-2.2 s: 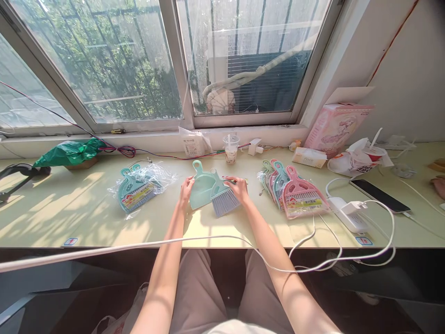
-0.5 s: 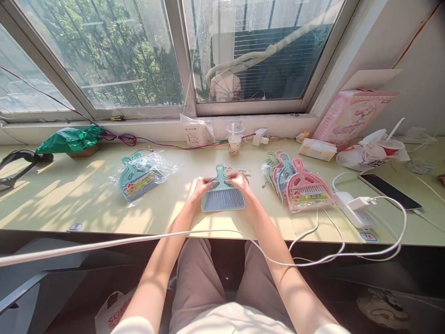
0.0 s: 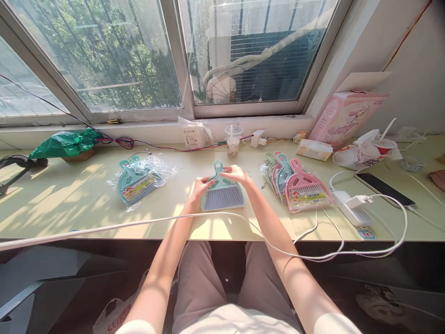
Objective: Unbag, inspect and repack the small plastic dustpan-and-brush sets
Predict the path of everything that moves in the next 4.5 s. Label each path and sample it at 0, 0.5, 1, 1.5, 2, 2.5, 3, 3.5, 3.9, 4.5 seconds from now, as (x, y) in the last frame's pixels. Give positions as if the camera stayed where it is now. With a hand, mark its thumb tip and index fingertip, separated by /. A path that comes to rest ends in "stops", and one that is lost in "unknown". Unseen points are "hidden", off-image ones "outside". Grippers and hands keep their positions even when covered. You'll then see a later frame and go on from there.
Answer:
teal plastic dustpan: (221, 189) (219, 188) (213, 182) (203, 179) (204, 175) (209, 177) (211, 175) (211, 171) (216, 172) (224, 172)
teal hand brush: (222, 195) (221, 192) (214, 188) (205, 184) (206, 180) (212, 181) (212, 179) (214, 174) (218, 176) (226, 174)
colorful paper label: (235, 177) (235, 177) (235, 177) (235, 177) (232, 177) (233, 162) (211, 186) (213, 179) (217, 181) (227, 178)
clear plastic bag: (163, 169) (163, 169) (163, 169) (163, 169) (163, 169) (163, 169) (163, 169) (163, 169) (163, 169) (186, 175)
left hand: (218, 180)/(218, 179) (213, 178)/(213, 176) (206, 174)/(205, 176) (195, 173)/(193, 172) (200, 176)/(197, 174) (202, 178)/(200, 173) (211, 182)/(206, 171) (209, 181)/(204, 169) (212, 180)/(208, 168) (196, 177)/(198, 178)
right hand: (220, 175)/(220, 172) (222, 173)/(219, 168) (233, 183)/(228, 181) (223, 178)/(221, 181) (239, 177)/(239, 175) (239, 171)/(235, 170) (224, 183)/(220, 181) (226, 175)/(226, 171) (224, 179)/(227, 175) (231, 178)/(235, 173)

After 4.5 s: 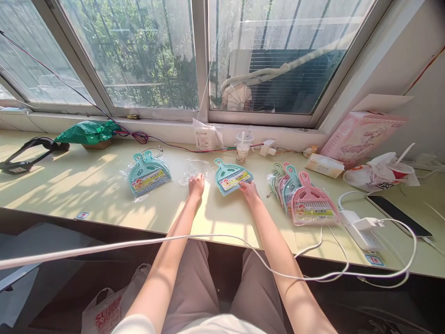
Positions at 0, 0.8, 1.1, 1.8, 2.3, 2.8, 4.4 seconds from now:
teal plastic dustpan: (231, 175) (222, 185) (223, 186) (222, 185) (225, 175) (222, 176) (227, 172)
teal hand brush: (233, 178) (225, 187) (226, 188) (225, 187) (227, 178) (224, 180) (228, 176)
colorful paper label: (235, 181) (227, 190) (228, 190) (226, 191) (230, 182) stops
clear plastic bag: (194, 173) (192, 170) (192, 169) (201, 164) (214, 159) (212, 159) (227, 175)
left hand: (203, 177)/(205, 179) (197, 177)/(197, 174) (197, 181)/(199, 183) (201, 176)/(204, 174) (203, 170)/(194, 163) (203, 171)/(198, 163) (223, 184)/(221, 179)
right hand: (237, 182)/(242, 178) (231, 188)/(234, 183) (232, 188)/(235, 182) (231, 188)/(232, 182) (232, 183)/(236, 179) (229, 183)/(232, 180) (236, 179)/(238, 178)

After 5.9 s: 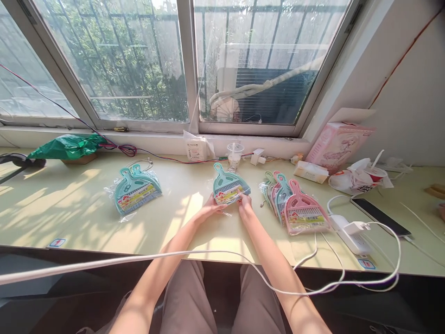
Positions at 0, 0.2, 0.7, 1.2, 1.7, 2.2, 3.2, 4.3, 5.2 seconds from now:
teal plastic dustpan: (228, 186) (226, 186) (211, 184) (212, 187) (215, 191) stops
teal hand brush: (229, 189) (228, 190) (213, 186) (213, 190) (216, 193) (220, 191) (217, 191) (217, 197) (218, 193)
colorful paper label: (229, 194) (228, 194) (214, 189) (211, 191) (215, 196) (220, 192) (216, 193) (217, 199) (217, 197)
clear plastic bag: (228, 189) (226, 190) (211, 186) (212, 190) (215, 194) stops
left hand: (226, 204)/(223, 192) (223, 199)/(221, 192) (205, 193)/(206, 189) (200, 189)/(205, 189) (207, 196)/(208, 194) (207, 203)/(209, 188) (204, 187)/(205, 191) (210, 193)/(209, 197) (211, 196)/(206, 191)
right hand: (237, 191)/(240, 189) (235, 190)/(238, 189) (236, 192)/(233, 185) (229, 191)/(232, 192) (231, 189)/(233, 192) (239, 185)/(240, 188) (224, 196)/(224, 196) (224, 196)/(226, 200) (227, 196)/(232, 187)

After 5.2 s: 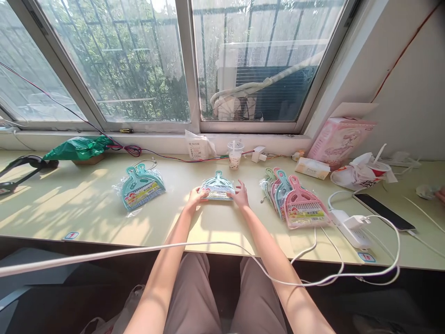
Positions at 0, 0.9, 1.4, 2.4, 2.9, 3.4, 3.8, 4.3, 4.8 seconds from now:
teal plastic dustpan: (218, 186) (216, 177) (226, 181) (244, 178) stops
teal hand brush: (218, 188) (218, 182) (226, 184) (245, 181) stops
colorful paper label: (218, 193) (219, 187) (227, 188) (243, 185) stops
clear plastic bag: (218, 187) (217, 180) (226, 183) (245, 180) stops
teal dustpan-and-brush set: (140, 189) (140, 189) (140, 189) (140, 187) (142, 193) (176, 185) (225, 188) (213, 183) (217, 184)
colorful paper label: (143, 195) (143, 195) (143, 195) (144, 192) (145, 199) (177, 193) (223, 195) (216, 190) (222, 190)
clear plastic bag: (140, 193) (140, 193) (140, 193) (141, 189) (142, 196) (176, 189) (223, 191) (212, 187) (217, 187)
left hand: (212, 192)/(207, 188) (211, 186)/(214, 187) (206, 183)/(215, 193) (135, 187)/(122, 188) (134, 186)/(119, 191) (161, 180)/(151, 173) (217, 183)/(217, 179) (204, 179)/(205, 176) (203, 179)/(209, 180)
right hand: (227, 192)/(232, 184) (227, 187)/(225, 183) (232, 187)/(233, 186) (220, 190)/(221, 202) (221, 190)/(221, 198) (224, 188)/(221, 192) (226, 190)/(224, 191) (220, 192)/(220, 201) (226, 187)/(228, 189)

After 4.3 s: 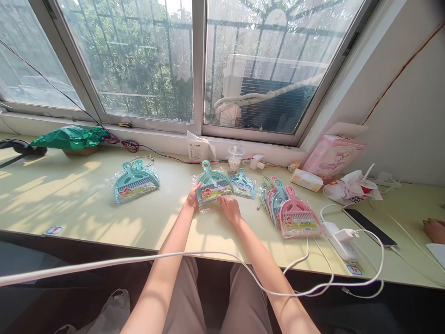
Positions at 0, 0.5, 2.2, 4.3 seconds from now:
teal dustpan-and-brush set: (213, 186) (217, 188) (201, 176) (223, 198)
colorful paper label: (215, 193) (221, 194) (220, 211) hidden
clear plastic bag: (213, 189) (218, 190) (193, 176) (193, 176)
left hand: (203, 182)/(203, 179) (202, 181)/(208, 182) (194, 180)/(194, 175) (209, 197)/(212, 187)
right hand: (219, 196)/(217, 204) (225, 190)/(226, 193) (225, 193)/(225, 190) (233, 190)/(227, 191)

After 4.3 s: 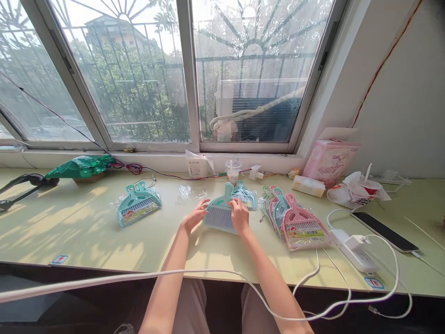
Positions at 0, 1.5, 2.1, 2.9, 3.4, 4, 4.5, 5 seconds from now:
teal dustpan-and-brush set: (222, 212) (220, 216) (223, 218) (221, 220) (225, 223) (196, 193) (201, 193) (204, 193)
colorful paper label: hidden hidden hidden hidden hidden (224, 222) (222, 230) (227, 232)
left hand: (209, 212)/(212, 202) (213, 199)/(217, 200) (220, 207)/(221, 208) (219, 207)/(219, 209) (222, 208)/(224, 210) (192, 194)/(188, 192) (199, 197)/(194, 192) (204, 199)/(197, 192)
right hand: (232, 203)/(227, 204) (228, 203)/(228, 205) (226, 205)/(228, 207) (225, 205)/(227, 208) (225, 205)/(227, 211) (220, 221)/(219, 220) (223, 231)/(219, 224) (219, 228)/(220, 227)

